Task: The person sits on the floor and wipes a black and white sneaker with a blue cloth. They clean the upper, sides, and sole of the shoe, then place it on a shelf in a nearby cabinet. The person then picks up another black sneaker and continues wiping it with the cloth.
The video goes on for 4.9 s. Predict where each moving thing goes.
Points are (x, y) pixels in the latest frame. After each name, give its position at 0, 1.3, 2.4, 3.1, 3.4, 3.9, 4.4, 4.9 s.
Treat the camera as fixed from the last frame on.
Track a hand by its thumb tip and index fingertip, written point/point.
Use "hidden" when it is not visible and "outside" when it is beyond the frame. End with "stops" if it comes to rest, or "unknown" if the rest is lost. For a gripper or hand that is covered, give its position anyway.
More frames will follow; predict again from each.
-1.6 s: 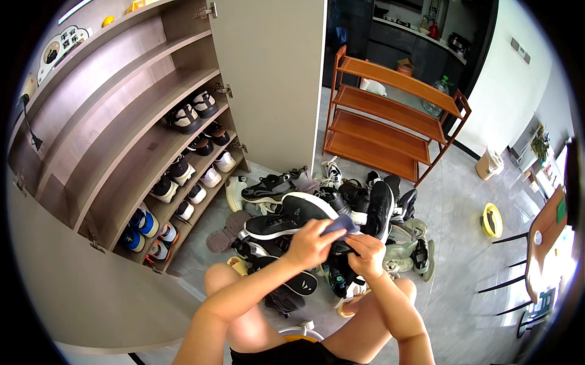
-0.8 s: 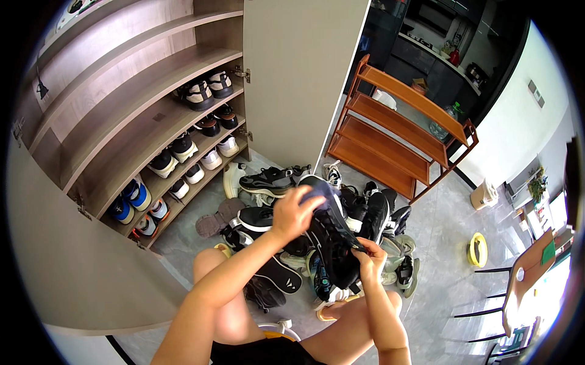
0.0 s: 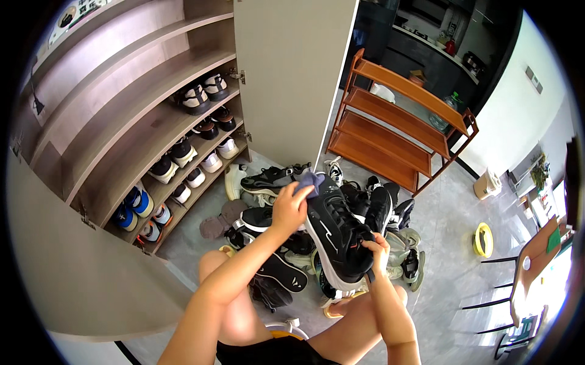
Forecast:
black sneaker with white sole: (336, 233) (334, 232) (328, 236) (332, 234) (350, 217) (349, 222) (352, 209) (334, 206)
blue cloth: (308, 182) (329, 207) (323, 205) (303, 180) (347, 232) (336, 215) (328, 221) (311, 249)
left hand: (303, 200)/(311, 187) (316, 220)/(331, 211) (309, 217)/(325, 209) (300, 201)/(309, 185) (333, 246)/(349, 232) (324, 230)/(335, 214) (332, 238)/(331, 212) (315, 226)/(312, 202)
right hand: (363, 243)/(365, 235) (352, 244)/(357, 236) (346, 254)/(344, 243) (356, 247)/(359, 238) (373, 237)/(376, 231) (365, 235)/(371, 229) (356, 237)/(364, 230) (352, 228)/(345, 222)

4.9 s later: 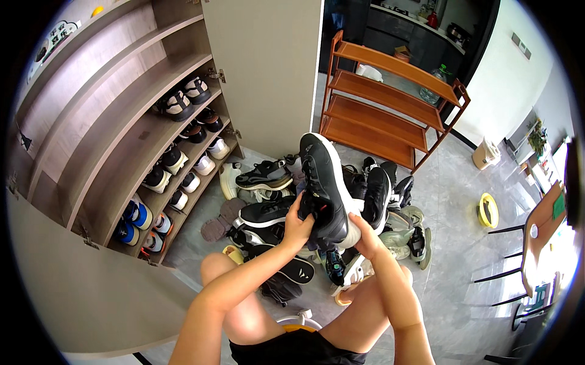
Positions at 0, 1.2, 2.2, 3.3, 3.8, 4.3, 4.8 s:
black sneaker with white sole: (329, 193) (314, 215) (311, 222) (326, 208) (324, 210) (323, 209) (318, 219)
blue cloth: (311, 239) (304, 186) (297, 176) (312, 186) (327, 207) (337, 220) (290, 169)
left hand: (313, 215)/(307, 192) (299, 201)/(298, 189) (293, 194)/(297, 184) (305, 205)/(314, 194) (311, 222)/(324, 212) (315, 226)/(330, 217) (287, 189)/(294, 176)
right hand: (350, 214)/(343, 208) (337, 235)/(339, 218) (331, 243)/(335, 220) (341, 230)/(346, 213) (339, 235)/(346, 215) (341, 233)/(343, 214) (342, 238)/(342, 219)

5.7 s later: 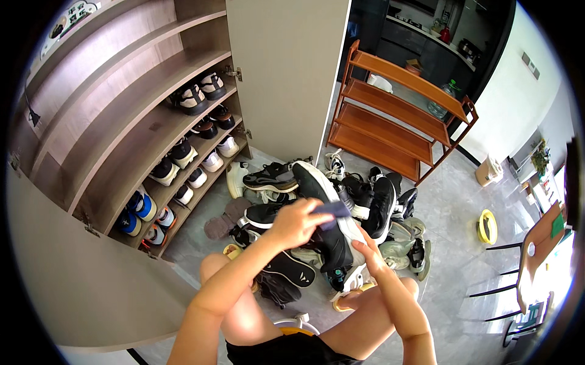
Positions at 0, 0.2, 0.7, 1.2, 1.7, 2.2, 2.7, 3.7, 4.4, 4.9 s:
black sneaker with white sole: (329, 217) (329, 218) (328, 221) (330, 219) (332, 217) (338, 206) (339, 206) (331, 231) (337, 224) (336, 224)
blue cloth: (331, 214) (288, 163) (294, 163) (313, 181) (313, 181) (320, 189) (321, 193) (314, 185) (317, 186) (314, 181)
left hand: (311, 221)/(328, 214) (286, 183)/(296, 169) (289, 185)/(300, 170) (300, 197)/(314, 185) (300, 197)/(314, 183) (311, 206)/(323, 189) (316, 211)/(325, 194) (300, 201)/(316, 187) (308, 207)/(319, 192) (306, 200)/(318, 188)

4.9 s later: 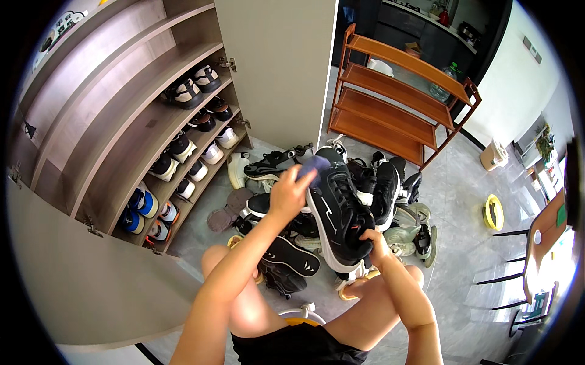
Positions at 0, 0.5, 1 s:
black sneaker with white sole: (337, 212) (353, 198) (336, 209)
blue cloth: (313, 169) (351, 222) (326, 188)
left hand: (305, 188)/(317, 175) (336, 237)/(354, 225) (314, 205)/(326, 191)
right hand: (361, 236)/(353, 224) (368, 223)/(360, 221) (353, 226)/(346, 219)

